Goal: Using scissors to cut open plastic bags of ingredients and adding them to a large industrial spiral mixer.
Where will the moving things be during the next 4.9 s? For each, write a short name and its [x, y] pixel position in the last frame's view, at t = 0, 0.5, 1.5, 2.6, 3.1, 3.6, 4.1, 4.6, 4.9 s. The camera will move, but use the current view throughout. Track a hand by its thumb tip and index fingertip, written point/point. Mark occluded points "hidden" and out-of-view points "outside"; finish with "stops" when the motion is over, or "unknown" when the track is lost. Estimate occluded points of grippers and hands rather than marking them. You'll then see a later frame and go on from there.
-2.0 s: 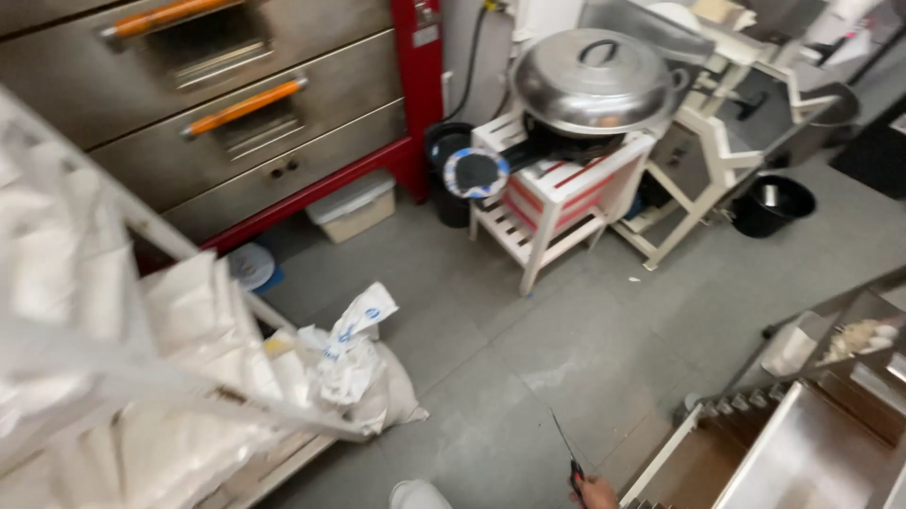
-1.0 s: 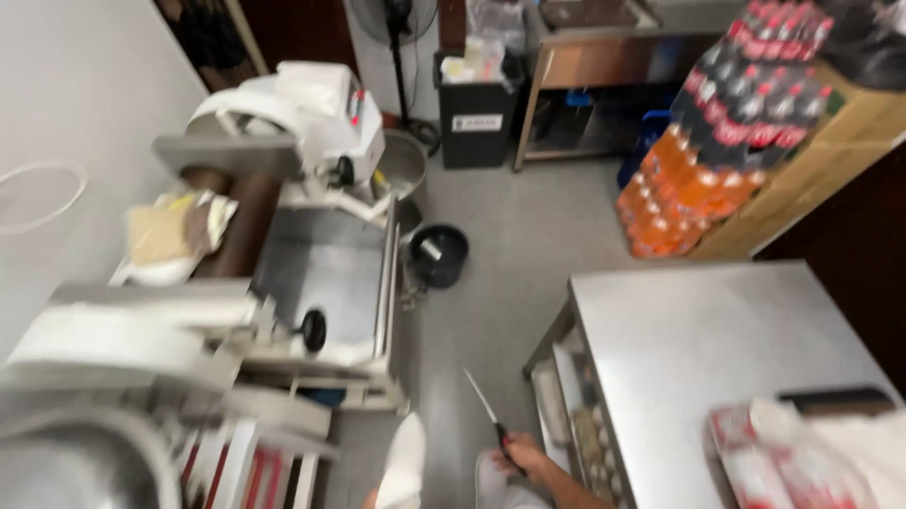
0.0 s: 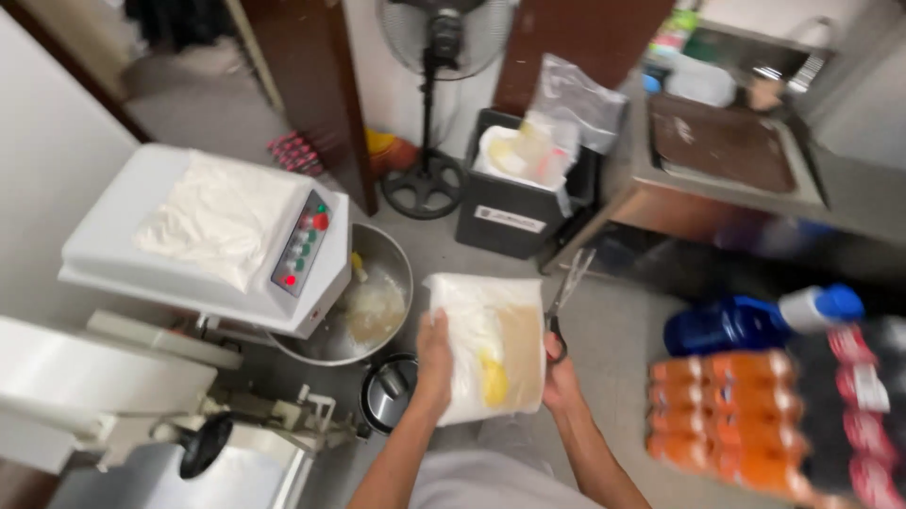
red and black scissors: [555, 311] [456, 194] [105, 182] [337, 99] [340, 92] [327, 106] [320, 106] [307, 118] [299, 124]
large plastic bag of flour: [484, 346] [448, 245] [221, 190] [223, 183] [222, 177] [227, 177] [224, 169] [227, 158] [227, 151]
multi-compartment ingredient packet: [507, 356] [469, 220] [199, 148] [212, 149] stops
left hand: [439, 307]/[440, 307] [395, 226]/[408, 241] [273, 223]/[276, 216] [281, 174]/[297, 176] [302, 152]/[310, 158] [304, 151]/[308, 153] [305, 144]/[308, 146] [309, 135]/[312, 138] [313, 132]/[317, 136]
right hand: [535, 320]/[525, 327] [465, 210]/[449, 225] [149, 182]/[139, 176] [361, 95]/[354, 108] [345, 71]/[360, 95] [334, 88]/[346, 102] [327, 92]/[338, 101] [311, 106]/[323, 114] [305, 115]/[317, 118]

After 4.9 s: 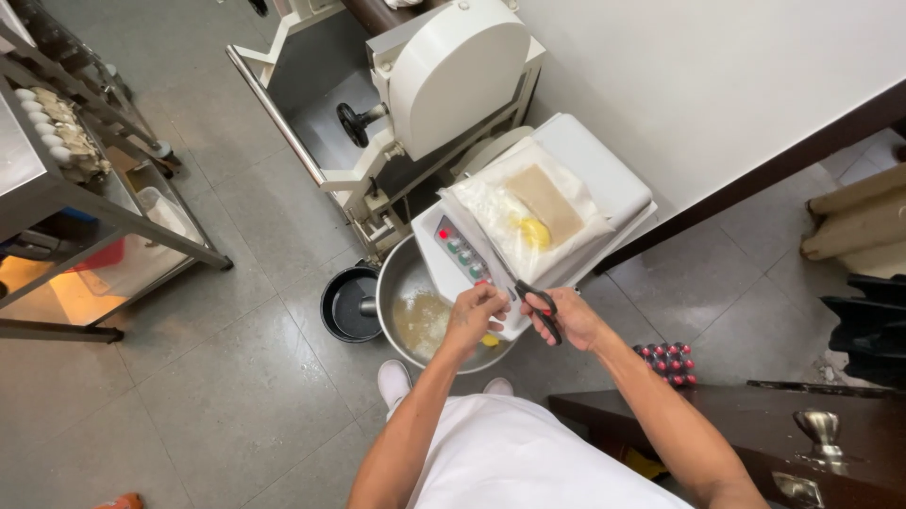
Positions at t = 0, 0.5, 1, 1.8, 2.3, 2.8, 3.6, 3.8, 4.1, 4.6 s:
red and black scissors: [520, 286] [497, 260] [493, 254] [493, 257] [488, 248] [481, 237] [483, 181] [438, 205] [399, 231] [542, 197]
thin clear plastic strip: hidden [475, 272] [467, 258] [478, 260] [480, 256] [483, 261] outside hidden hidden hidden
left hand: [505, 296]/[505, 301] [485, 307]/[486, 312] [463, 299]/[455, 296] [458, 223]/[461, 223] [459, 226]/[463, 227] [455, 228]/[460, 228] outside unknown
right hand: [525, 295]/[526, 312] [500, 267]/[503, 284] [494, 263]/[497, 280] [499, 263]/[500, 284] [492, 249]/[493, 271] [481, 238]/[488, 259] [498, 195]/[485, 212] [462, 215]/[446, 235] [427, 244]/[417, 258] [550, 229]/[532, 230]

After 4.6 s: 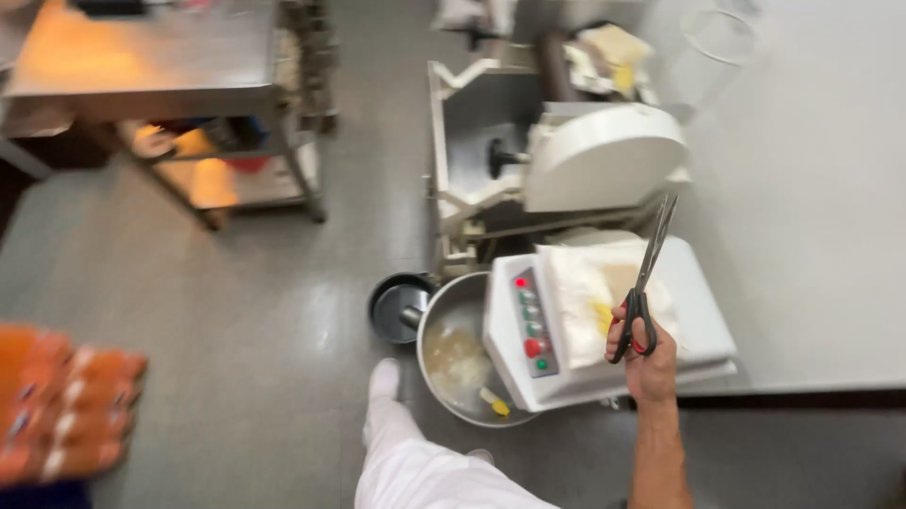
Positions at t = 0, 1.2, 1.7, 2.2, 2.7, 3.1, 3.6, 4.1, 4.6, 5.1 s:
red and black scissors: [638, 290] [638, 397] [628, 349] [603, 287] [700, 273] [704, 269] [561, 235] [569, 344] [542, 357] [484, 306]
multi-compartment ingredient packet: [617, 294] [626, 296] [584, 298] [570, 218] [579, 231] [570, 263] [485, 256] [502, 233] [481, 317] [430, 303]
right hand: [633, 320]/[614, 315] [607, 398]/[609, 397] [592, 350]/[598, 351] [546, 266]/[567, 264] [623, 260]/[645, 248] [625, 265]/[630, 244] [512, 228]/[531, 234] [528, 333]/[535, 339] [490, 331]/[505, 335] [432, 305]/[448, 306]

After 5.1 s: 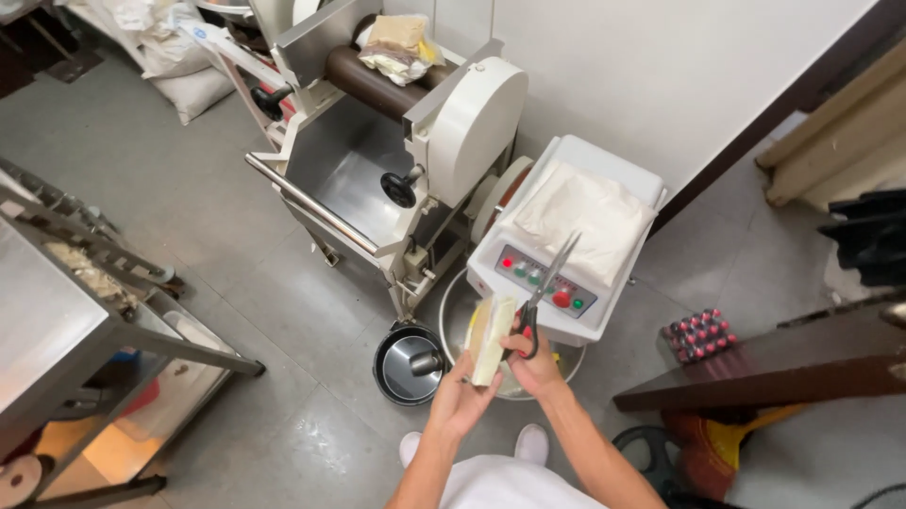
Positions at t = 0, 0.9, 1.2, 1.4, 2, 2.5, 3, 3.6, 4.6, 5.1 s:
red and black scissors: [535, 300] [551, 340] [541, 402] [524, 380] [507, 364] [497, 352] [497, 353] [507, 361] [471, 328] [494, 331]
multi-compartment ingredient packet: [490, 336] [487, 323] [478, 314] [483, 324] [486, 329] [480, 320] [485, 327] [476, 326] [467, 323] [481, 339]
left hand: [469, 347]/[480, 343] [487, 343]/[452, 318] [472, 340]/[450, 314] [476, 344]/[460, 319] [479, 344]/[466, 321] [474, 334]/[465, 317] [480, 342]/[473, 324] [480, 339]/[474, 324] [470, 344]/[473, 347] [470, 345]/[471, 343]
right hand: [498, 337]/[508, 325] [540, 362]/[540, 357] [557, 424]/[553, 435] [537, 393]/[529, 408] [516, 370]/[511, 387] [502, 360]/[500, 374] [503, 358]/[498, 377] [510, 376]/[515, 383] [485, 336]/[478, 323] [502, 340]/[503, 329]

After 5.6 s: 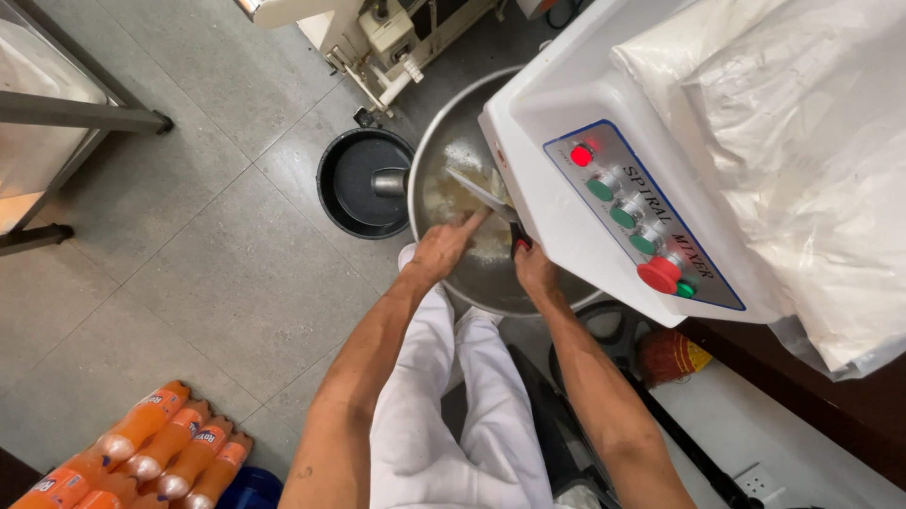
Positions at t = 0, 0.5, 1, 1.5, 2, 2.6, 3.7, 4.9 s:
red and black scissors: [508, 215] [509, 220] [514, 217] [518, 223] [517, 227] [536, 247] [497, 290] [531, 262]
left hand: [472, 243]/[480, 219] [476, 251]/[484, 240] [459, 235]/[466, 207] [463, 235]/[471, 205] [484, 228]/[482, 221] [476, 225]/[476, 220] [493, 218]/[464, 197] [478, 229]/[456, 204]
right hand: [519, 239]/[527, 236] [518, 241]/[526, 230] [524, 241]/[532, 237] [529, 249]/[537, 242] [523, 251]/[531, 238] [536, 241]/[549, 241] [503, 255]/[493, 274] [520, 254]/[528, 258]

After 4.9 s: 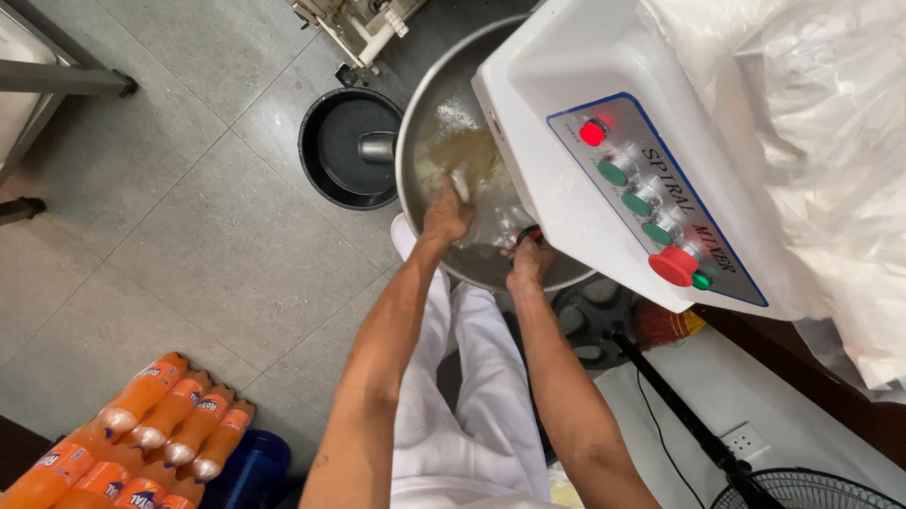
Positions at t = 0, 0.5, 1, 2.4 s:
multi-compartment ingredient packet: [481, 215] [488, 228] [484, 214] [505, 244]
left hand: [471, 203]/[447, 175] [471, 214]/[446, 183] [470, 203]/[452, 191] [501, 232]/[500, 230]
right hand: [516, 227]/[525, 231] [543, 229]/[541, 231] [553, 228]/[541, 231] [513, 220]/[522, 218]

